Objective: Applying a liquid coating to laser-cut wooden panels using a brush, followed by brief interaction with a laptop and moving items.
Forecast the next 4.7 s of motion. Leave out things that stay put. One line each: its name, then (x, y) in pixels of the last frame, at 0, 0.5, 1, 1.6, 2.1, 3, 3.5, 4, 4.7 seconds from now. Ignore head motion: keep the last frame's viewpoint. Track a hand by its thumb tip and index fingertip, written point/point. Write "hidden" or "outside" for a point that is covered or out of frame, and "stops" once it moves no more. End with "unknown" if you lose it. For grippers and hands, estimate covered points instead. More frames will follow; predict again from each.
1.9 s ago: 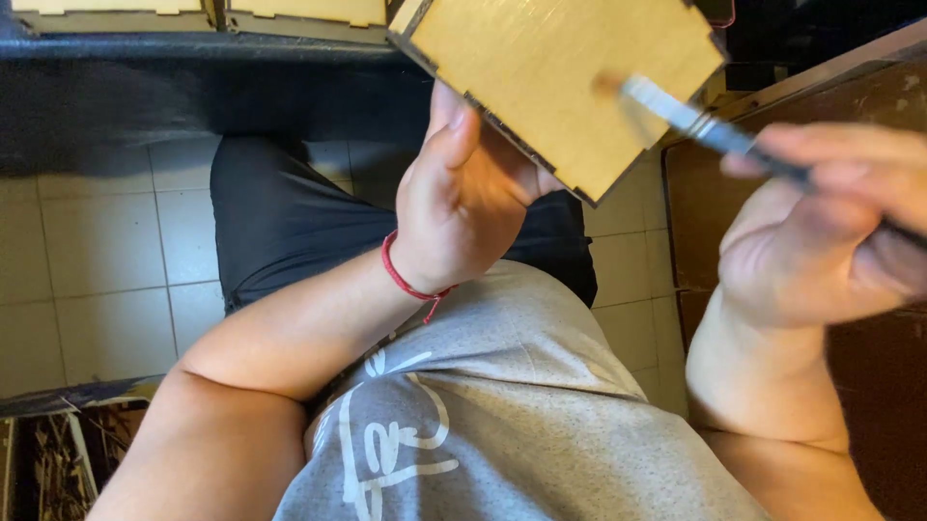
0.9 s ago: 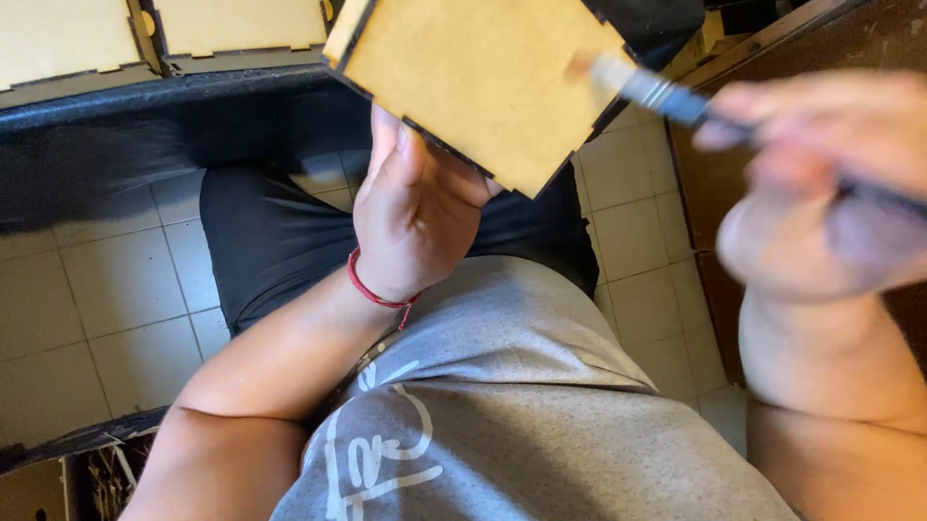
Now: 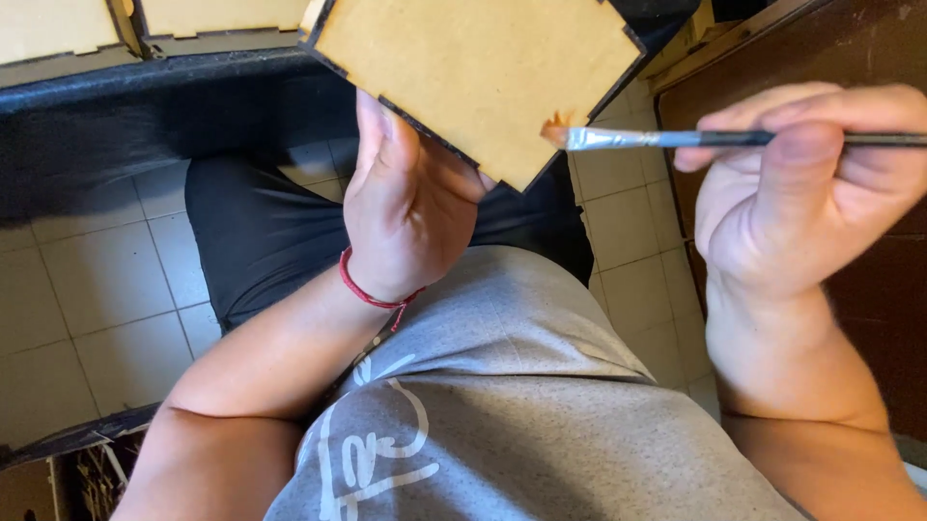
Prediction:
laser-cut wooden box: (475, 72) (469, 69) (472, 71) (479, 69) (453, 79) (496, 127) (514, 118) (517, 112) (509, 112)
flat paintbrush with dark handle: (739, 137) (677, 207) (646, 321) (713, 276) (751, 229) hidden hidden (749, 91) (747, 54)
left hand: (403, 125)/(392, 35) (396, 113)/(394, 33) (402, 115)/(399, 39) (414, 117)/(409, 37) (366, 107)/(438, 38) (385, 98)/(500, 63) (408, 113)/(504, 86) (405, 104)/(516, 71) (405, 99)/(504, 68)
right hand: (805, 126)/(783, 119) (676, 252)/(699, 244) (622, 325)/(624, 306) (688, 279)/(688, 248) (726, 233)/(724, 206) (916, 58)/(867, 42) unknown

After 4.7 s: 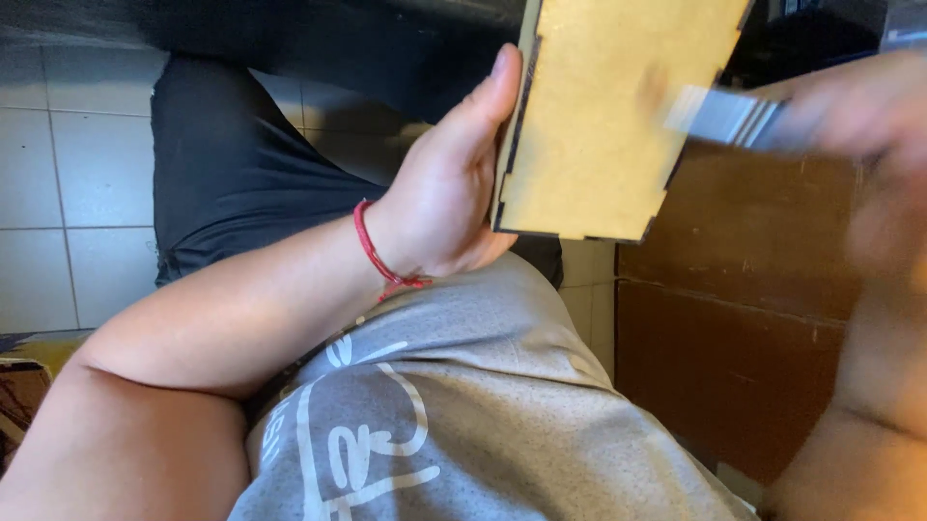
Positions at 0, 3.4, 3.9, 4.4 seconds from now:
laser-cut wooden box: (608, 113) (563, 85) (565, 78) (551, 68)
flat paintbrush with dark handle: (797, 127) hidden hidden (828, 117)
left hand: (508, 64)/(611, 66) (559, 206)/outside (540, 212)/(549, 19) (420, 82)/(543, 57)

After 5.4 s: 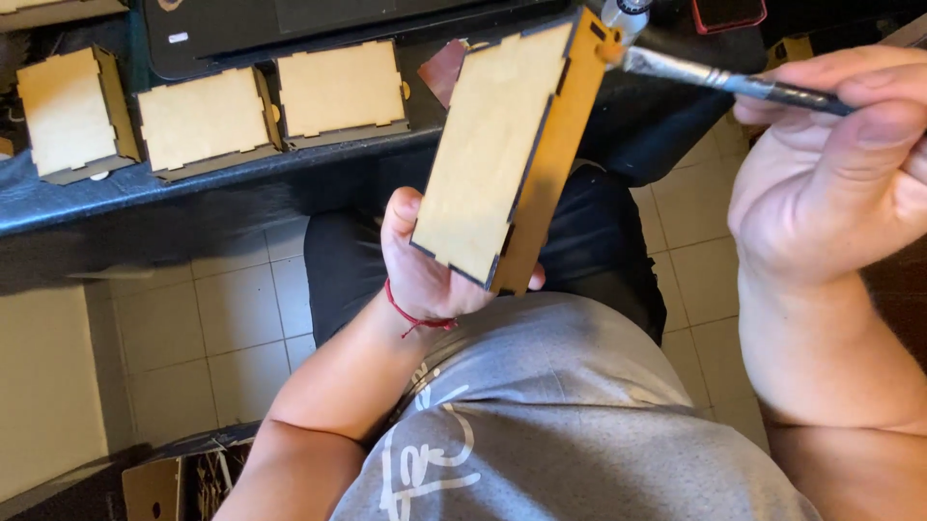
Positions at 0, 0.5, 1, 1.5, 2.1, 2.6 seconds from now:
laser-cut wooden box: (510, 152) (509, 159) (497, 101) (514, 69) (515, 72) (530, 88)
flat paintbrush with dark handle: (775, 91) (764, 132) (758, 239) (779, 203) (808, 152) (789, 201)
left hand: (428, 199)/(501, 165) (428, 204)/(507, 170) (408, 147)/(460, 79) (443, 115)/(428, 22) (457, 128)/(425, 23) (481, 154)/(439, 36)
right hand: (896, 109)/(850, 89) (838, 170)/(816, 143) (806, 331)/(816, 281) (792, 254)/(808, 224) (865, 209)/(848, 162) (829, 256)/(835, 223)

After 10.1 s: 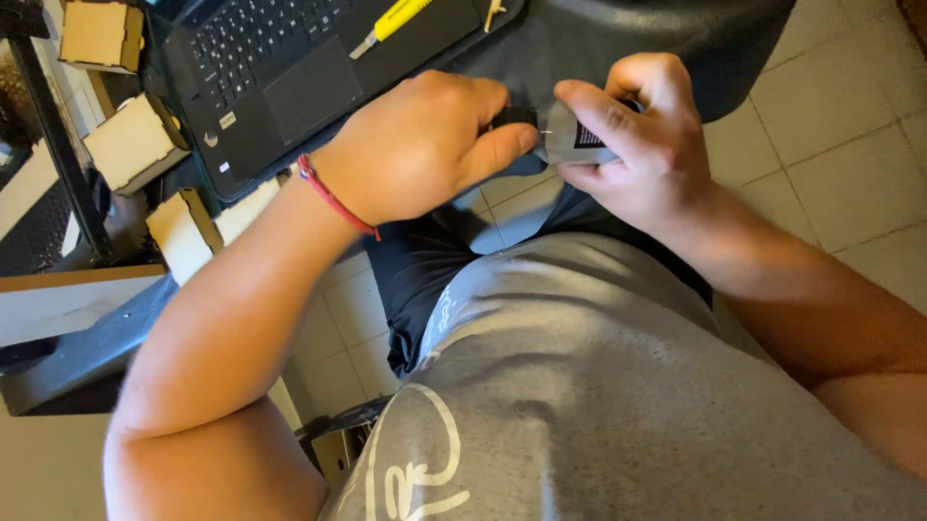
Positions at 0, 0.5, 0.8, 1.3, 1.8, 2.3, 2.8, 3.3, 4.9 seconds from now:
small plastic bottle with black label: (582, 132) (601, 175) (613, 218) (608, 234) (602, 248) (566, 333) (538, 341) (435, 222) hidden
black bottle cap: (519, 127) (539, 169) (549, 206) (529, 216) (535, 242) (526, 304) (500, 333) (407, 235) hidden
left hand: (534, 137)/(476, 145) (542, 158)/(507, 201) (532, 206)/(555, 169) (547, 255)/(521, 205) (553, 219)/(509, 273) (587, 329)/(571, 281) (578, 357)/(553, 337) (483, 211)/(460, 230) outside/(195, 22)
right hand: (573, 127)/(569, 87) (574, 159)/(582, 121) (560, 231)/(577, 163) (583, 227)/(586, 174) (573, 235)/(583, 190) (553, 292)/(571, 252) (532, 300)/(540, 260) (482, 240)/(454, 196) unknown

